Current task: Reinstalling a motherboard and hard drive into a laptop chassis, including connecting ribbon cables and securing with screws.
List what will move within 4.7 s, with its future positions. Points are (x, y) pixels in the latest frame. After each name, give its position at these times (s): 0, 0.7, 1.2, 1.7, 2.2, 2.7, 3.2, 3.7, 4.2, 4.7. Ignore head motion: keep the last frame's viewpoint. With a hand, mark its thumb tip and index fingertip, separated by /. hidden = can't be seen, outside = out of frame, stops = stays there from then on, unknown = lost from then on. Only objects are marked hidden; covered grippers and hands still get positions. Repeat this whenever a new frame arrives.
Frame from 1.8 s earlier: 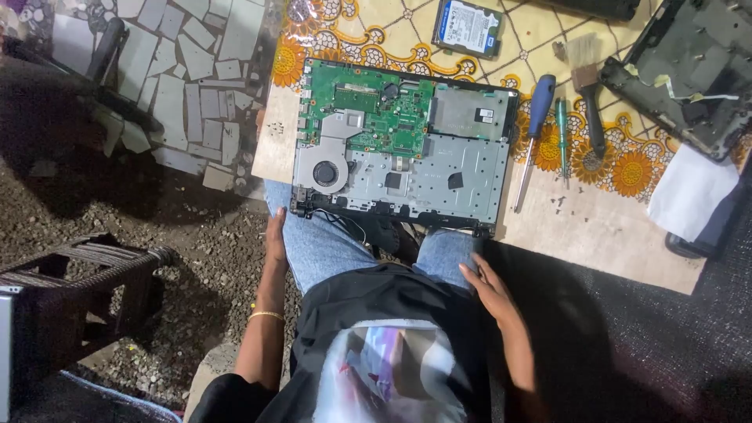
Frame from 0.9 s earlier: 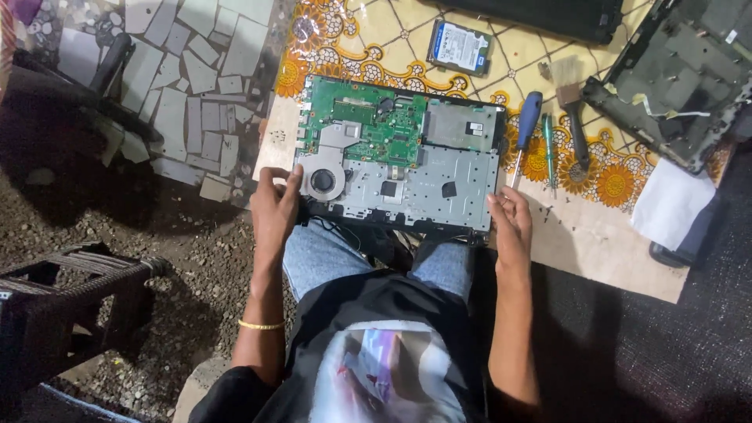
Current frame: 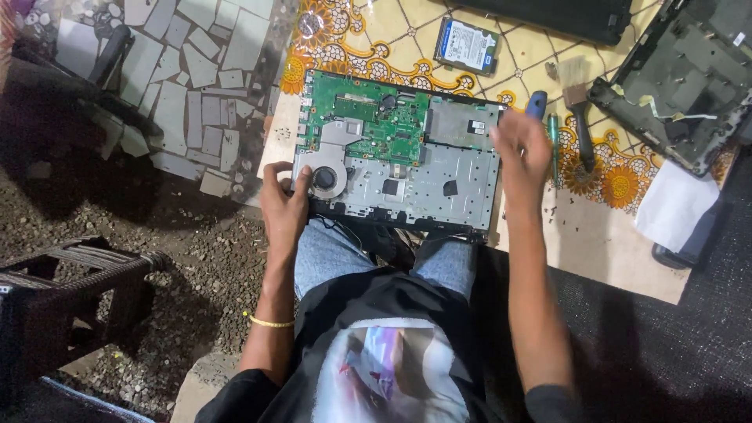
hard drive with blue and white label: (468, 46) (457, 40) (454, 34) (475, 41) stops
small green circuit board: hidden (474, 75) (478, 72) (471, 69) (466, 67) (486, 66) (454, 162) (394, 218) (383, 211) (380, 214)
left hand: (308, 170)/(295, 168) (304, 173)/(295, 172) (301, 172)/(292, 173) (300, 171)/(292, 172) (307, 180)/(292, 172) (309, 186)/(293, 173) (313, 195)/(312, 188) (390, 220)/(389, 211) (377, 203)/(376, 204) (372, 207)/(376, 209)
right hand: (493, 123)/(509, 112) (464, 77)/(483, 51) (473, 71)/(480, 43) (464, 84)/(489, 96) (466, 85)/(476, 88) (498, 75)/(501, 81) (465, 172)/(462, 173) (403, 232)/(383, 235) (402, 243)/(388, 238) (383, 250)/(388, 243)

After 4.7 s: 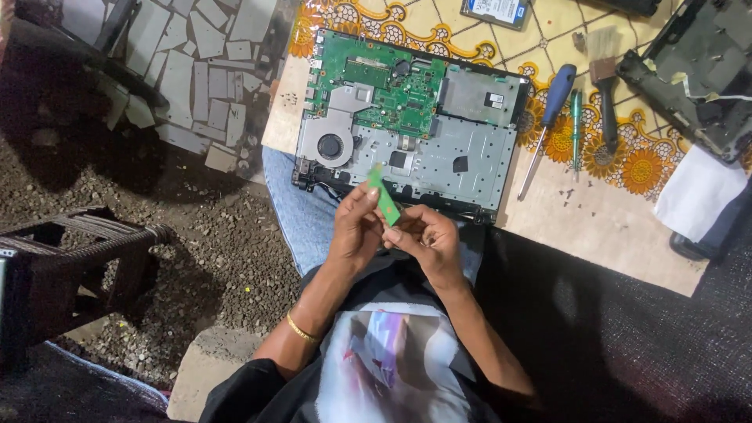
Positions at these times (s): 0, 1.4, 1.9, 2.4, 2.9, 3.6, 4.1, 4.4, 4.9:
small green circuit board: (383, 195) (388, 177) (368, 165) (383, 161) stops
left hand: (375, 187)/(379, 190) (377, 215)/(363, 188) (359, 200)/(354, 177) (374, 192)/(365, 171) stops
right hand: (384, 231)/(390, 225) (396, 168)/(406, 160) (402, 166)/(401, 157) (404, 167)/(401, 158) (402, 168)/(401, 159) (399, 166)/(399, 156) stops

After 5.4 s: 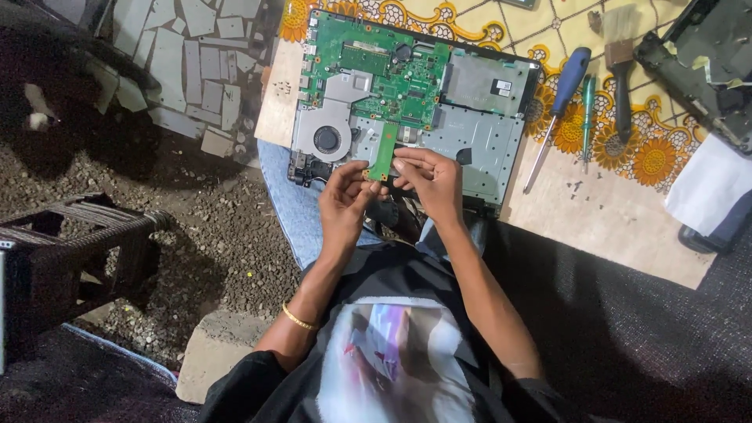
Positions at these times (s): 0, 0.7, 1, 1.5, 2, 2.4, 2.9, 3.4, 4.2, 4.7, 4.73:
small green circuit board: (383, 153) (408, 207) (412, 204) (413, 197) (398, 184) (392, 185) (389, 163) (392, 161) (394, 156) stops
left hand: (377, 184)/(366, 162) (392, 239)/(388, 215) (393, 234)/(387, 211) (396, 231)/(383, 202) (389, 206)/(394, 195) (384, 198)/(392, 196) (384, 184)/(381, 172) (386, 179)/(383, 164) (385, 172)/(382, 159) (386, 188)/(388, 170) (386, 188)/(388, 170)
right hand: (397, 163)/(397, 153) (411, 212)/(413, 203) (417, 210)/(418, 201) (417, 202)/(420, 195) (404, 195)/(406, 187) (400, 179)/(403, 178) (396, 192)/(399, 177) (394, 193)/(398, 175) (397, 189)/(400, 170) stops

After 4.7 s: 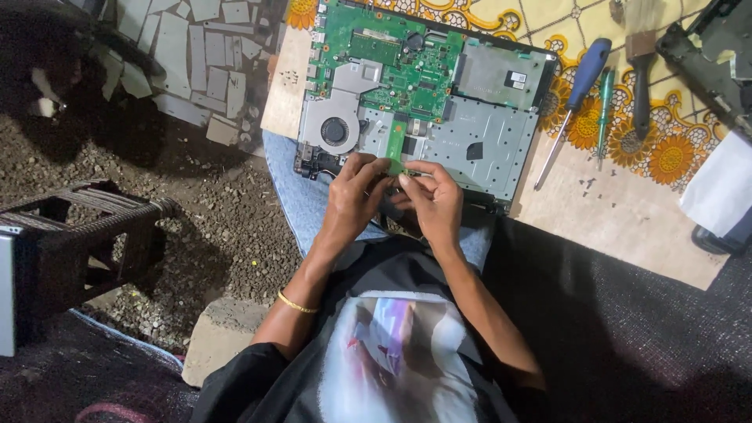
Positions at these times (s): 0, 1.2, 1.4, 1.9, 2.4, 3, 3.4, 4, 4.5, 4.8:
left hand: (389, 179)/(391, 161) (384, 175)/(391, 170) (386, 174)/(382, 161) (388, 175)/(379, 159) (384, 186)/(390, 169) (385, 196)/(396, 173) (381, 199)/(393, 174) (374, 202)/(385, 179) (387, 191)/(391, 180) (371, 193)/(375, 183)
right hand: (403, 180)/(407, 165) (418, 188)/(417, 181) (416, 187)/(416, 181) (418, 186)/(418, 177) (403, 189)/(406, 167) (405, 186)/(410, 161) (407, 181)/(409, 160) (406, 172)/(410, 162) (412, 170)/(418, 163) (418, 183)/(425, 164)

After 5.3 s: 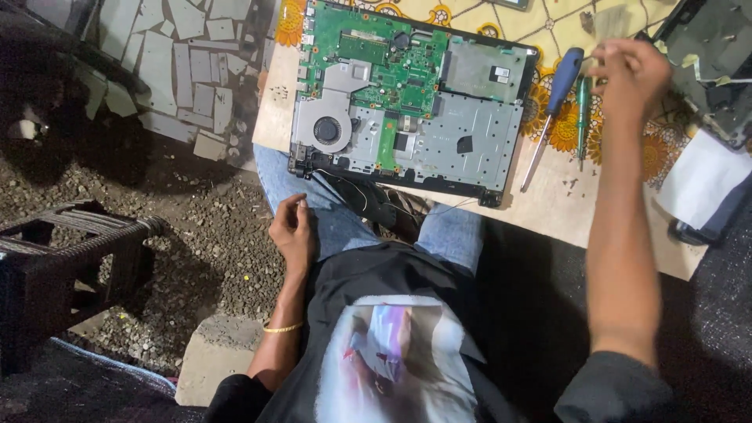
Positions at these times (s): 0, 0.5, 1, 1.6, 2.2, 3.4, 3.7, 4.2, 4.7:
blue-handled screwdriver: (553, 110) (553, 110) (553, 110) (553, 110) (553, 110) (578, 80) (452, 155) (314, 242) (323, 235)
small brown magnet lump: (587, 22) (587, 22) (580, 18) (575, 29) (566, 27) (578, 27) stops
left hand: (305, 204)/(307, 195) (307, 201)/(308, 193) (307, 199)/(308, 192) (309, 198)/(311, 190) (310, 198)/(311, 190) (322, 203)/(323, 191) (450, 206)/(422, 140) (290, 271)/(227, 216) (297, 265)/(208, 227)
right hand: (611, 51)/(607, 40) (589, 42)/(595, 14) (569, 21)/(586, 5) (578, 26)/(597, 16) (578, 21)/(580, 17) (606, 38)/(607, 31) (464, 149)/(468, 156) (468, 186)/(457, 176) (470, 181)/(456, 194)

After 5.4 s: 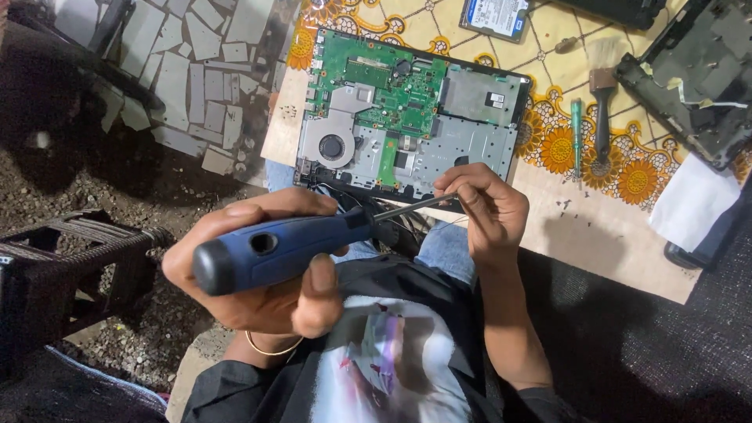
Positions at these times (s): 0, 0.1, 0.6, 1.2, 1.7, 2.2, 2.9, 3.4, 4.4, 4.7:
blue-handled screwdriver: (335, 231) (345, 226) (348, 211) (346, 202) (344, 203) (347, 203) (329, 180) (336, 178) (393, 169) (396, 164)
left hand: (318, 254)/(243, 216) (332, 250)/(257, 214) (339, 231)/(267, 200) (333, 218)/(268, 188) (333, 218)/(268, 193) (333, 219)/(269, 191) (325, 185)/(289, 161) (333, 181)/(301, 156) (402, 198)/(412, 152) (392, 183)/(390, 145)
right hand: (461, 188)/(448, 192) (462, 187)/(449, 189) (470, 176)/(447, 178) (460, 181)/(451, 178) (458, 180)/(450, 178) (458, 179)/(448, 175) (405, 174)/(412, 167) (407, 172)/(412, 169) (381, 196)/(384, 186) (373, 182)/(380, 150)

